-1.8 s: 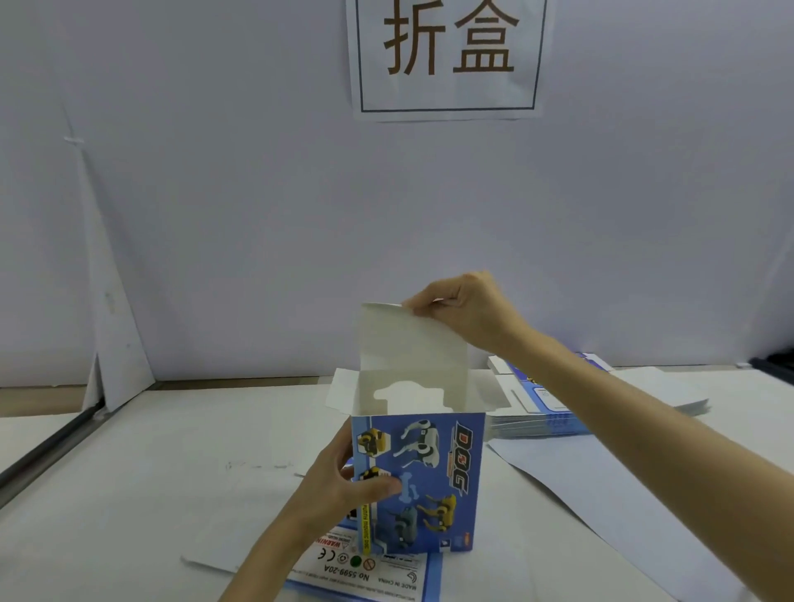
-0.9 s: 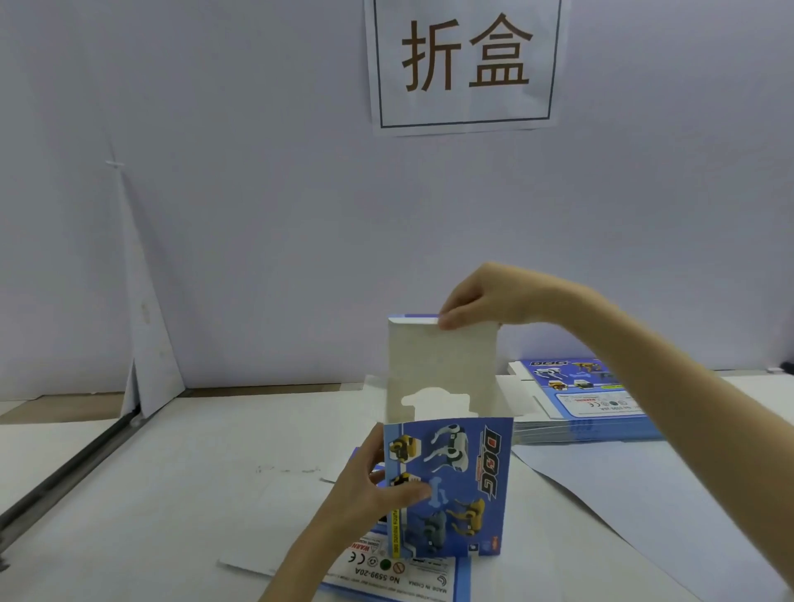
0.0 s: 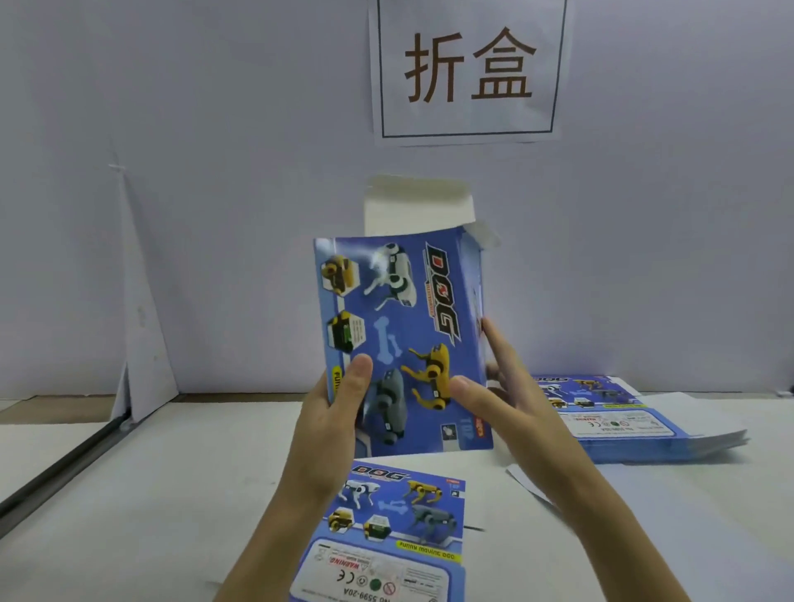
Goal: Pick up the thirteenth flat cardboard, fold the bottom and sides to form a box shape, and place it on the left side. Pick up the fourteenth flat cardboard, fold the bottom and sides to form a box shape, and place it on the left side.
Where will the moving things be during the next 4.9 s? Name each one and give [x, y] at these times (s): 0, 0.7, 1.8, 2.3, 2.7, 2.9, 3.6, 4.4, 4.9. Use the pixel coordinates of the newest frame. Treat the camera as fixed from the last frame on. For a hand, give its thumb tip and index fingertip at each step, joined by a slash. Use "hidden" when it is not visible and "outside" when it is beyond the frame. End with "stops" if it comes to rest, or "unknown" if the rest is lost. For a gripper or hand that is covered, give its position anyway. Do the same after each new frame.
blue toy dog box: [403, 335] [398, 333] [417, 335] [425, 361] [412, 389] [395, 355] outside hidden hidden
blue toy dog box: [387, 534] [387, 534] [387, 534] [387, 534] [387, 534] [387, 534] [371, 549] [348, 428] [375, 354]
left hand: [368, 362]/[390, 376] [354, 355]/[385, 383] [382, 367]/[393, 345] [386, 424]/[372, 340] [388, 408]/[383, 347] [323, 388]/[340, 339] [288, 439]/[296, 408] [317, 445]/[324, 440] [421, 398]/[373, 339]
right hand: [452, 389]/[472, 308] [431, 391]/[464, 303] [455, 375]/[458, 321] [473, 422]/[464, 337] [463, 379]/[426, 388] [433, 389]/[423, 363] [363, 500]/[363, 469] [491, 362]/[474, 356] [399, 392]/[385, 379]

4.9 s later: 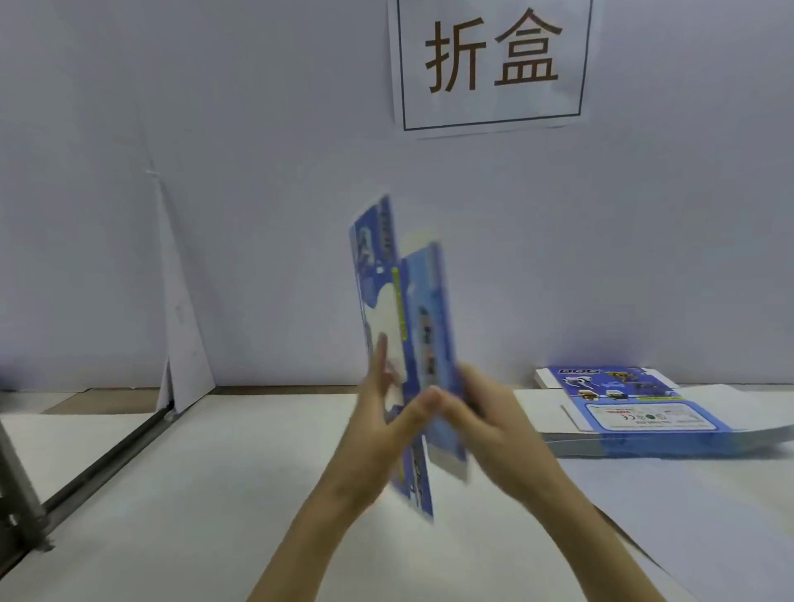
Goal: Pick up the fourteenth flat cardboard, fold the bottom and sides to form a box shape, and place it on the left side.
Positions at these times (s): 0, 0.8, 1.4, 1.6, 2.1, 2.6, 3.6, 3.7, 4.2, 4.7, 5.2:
blue toy dog box: [403, 348] [433, 361] [435, 321] [434, 321] [433, 348] [393, 372] [441, 362] [440, 369] [444, 379] [427, 359] [413, 372]
left hand: [450, 391]/[400, 333] [474, 491]/[448, 366] [439, 413]/[377, 348] [423, 407]/[382, 348] [428, 424]/[421, 386] [439, 413]/[403, 355] [547, 500]/[452, 348] [538, 487]/[447, 357] [498, 474]/[432, 364] [432, 417]/[389, 358] [438, 409]/[414, 390]
right hand: [427, 384]/[413, 372] [418, 418]/[429, 348] [439, 403]/[486, 309] [462, 394]/[486, 330] [447, 410]/[489, 344] [404, 429]/[423, 362] [435, 393]/[462, 325] [427, 403]/[455, 329] unknown

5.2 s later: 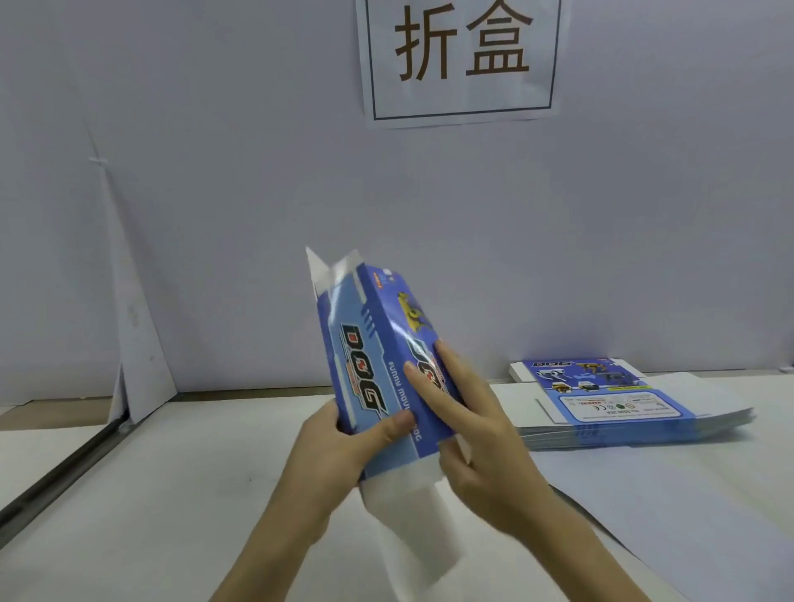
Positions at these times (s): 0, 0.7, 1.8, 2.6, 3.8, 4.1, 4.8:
blue toy dog box: [387, 372] [436, 393] [415, 401] [438, 372] [435, 395] [434, 427] [424, 414]
left hand: [414, 411]/[389, 391] [429, 432]/[389, 364] [356, 390]/[343, 374] [419, 467]/[370, 342] [435, 464]/[408, 351] [437, 479]/[391, 329] [331, 403]/[369, 378]
right hand: [427, 427]/[399, 369] [469, 385]/[452, 394] [480, 382]/[468, 360] [548, 322]/[463, 324] [487, 381]/[472, 382] [487, 394]/[477, 416] [492, 388]/[508, 409]

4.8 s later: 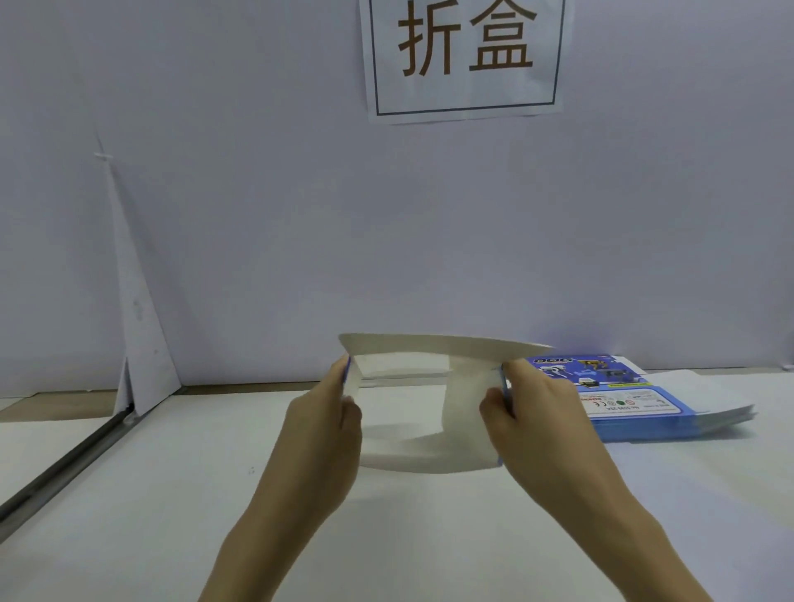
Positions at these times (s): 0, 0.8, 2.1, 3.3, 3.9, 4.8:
blue toy dog box: [424, 407] [397, 382] [391, 390] [362, 389] [375, 359] [409, 459]
left hand: [333, 395]/[370, 372] [424, 475]/[372, 305] [406, 474]/[387, 310] [427, 455]/[369, 300] [400, 393]/[359, 332] [410, 504]/[382, 429]
right hand: [492, 382]/[507, 402] [529, 331]/[526, 289] [498, 354]/[484, 322] [413, 415]/[411, 336] [423, 443]/[440, 351] [466, 405]/[452, 393]

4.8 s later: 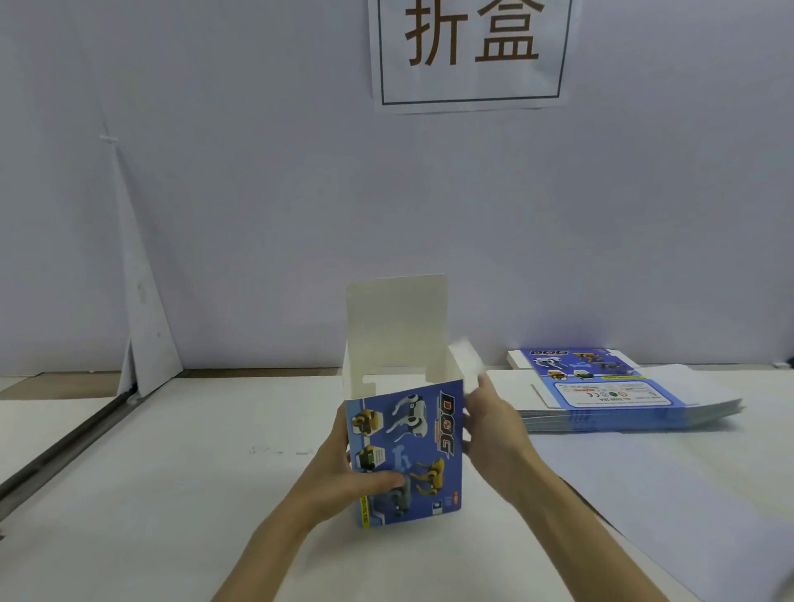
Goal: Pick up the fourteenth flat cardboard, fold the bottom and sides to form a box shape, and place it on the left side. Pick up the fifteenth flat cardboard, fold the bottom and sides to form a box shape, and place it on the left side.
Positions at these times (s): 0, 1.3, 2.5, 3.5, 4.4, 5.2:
blue toy dog box: [406, 441] [412, 455] [421, 465] outside hidden hidden
stack of flat blue cartons: [602, 392] [602, 392] [602, 392] [602, 392] [616, 377] [627, 381]
left hand: [406, 482]/[381, 412] [404, 452]/[378, 417] [404, 460]/[384, 416] outside/[38, 310] [524, 402]/[515, 409] [547, 402]/[537, 398]
right hand: [462, 390]/[450, 379] [398, 281]/[411, 299] [409, 309]/[408, 303] [373, 420]/[370, 386] [566, 412]/[559, 389] [589, 394]/[574, 381]

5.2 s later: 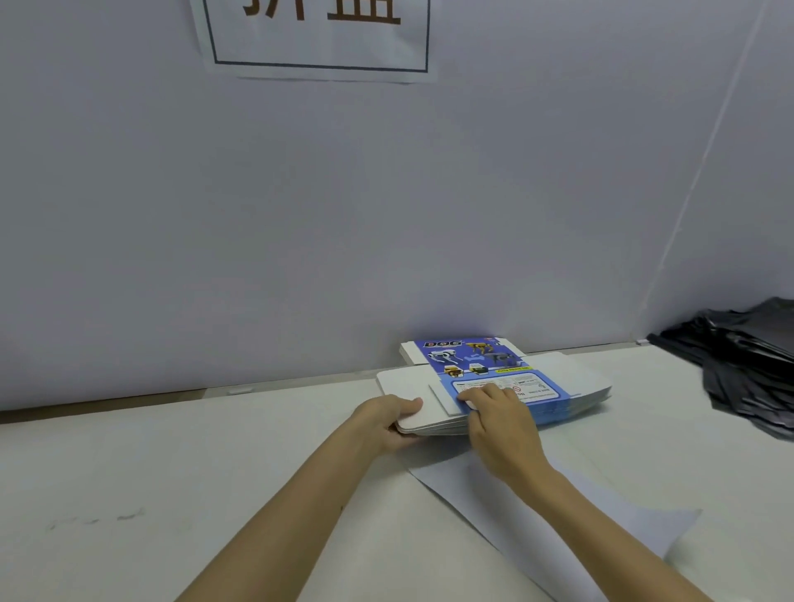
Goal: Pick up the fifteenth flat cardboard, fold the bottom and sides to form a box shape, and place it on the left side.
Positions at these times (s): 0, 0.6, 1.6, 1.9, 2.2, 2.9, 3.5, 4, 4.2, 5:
stack of flat blue cartons: [494, 389] [296, 561] [257, 586] stops
blue toy dog box: hidden hidden [267, 539] [267, 539] [267, 539] [263, 545] [202, 342] [211, 401] [96, 370] [198, 436]
left hand: [429, 411]/[421, 406] [144, 585]/[151, 568] outside outside outside/[261, 595] outside [56, 373]/[53, 305] [202, 415]/[110, 349] [82, 457]/[189, 346] [96, 374]/[168, 382]
right hand: [470, 398]/[457, 383] [349, 503]/[333, 488] [279, 434]/[262, 438] [296, 434]/[281, 437] [308, 494]/[308, 503] [320, 516]/[314, 508] [319, 353]/[357, 301] [289, 374]/[304, 308] [147, 451]/[97, 403] [230, 502]/[227, 423]

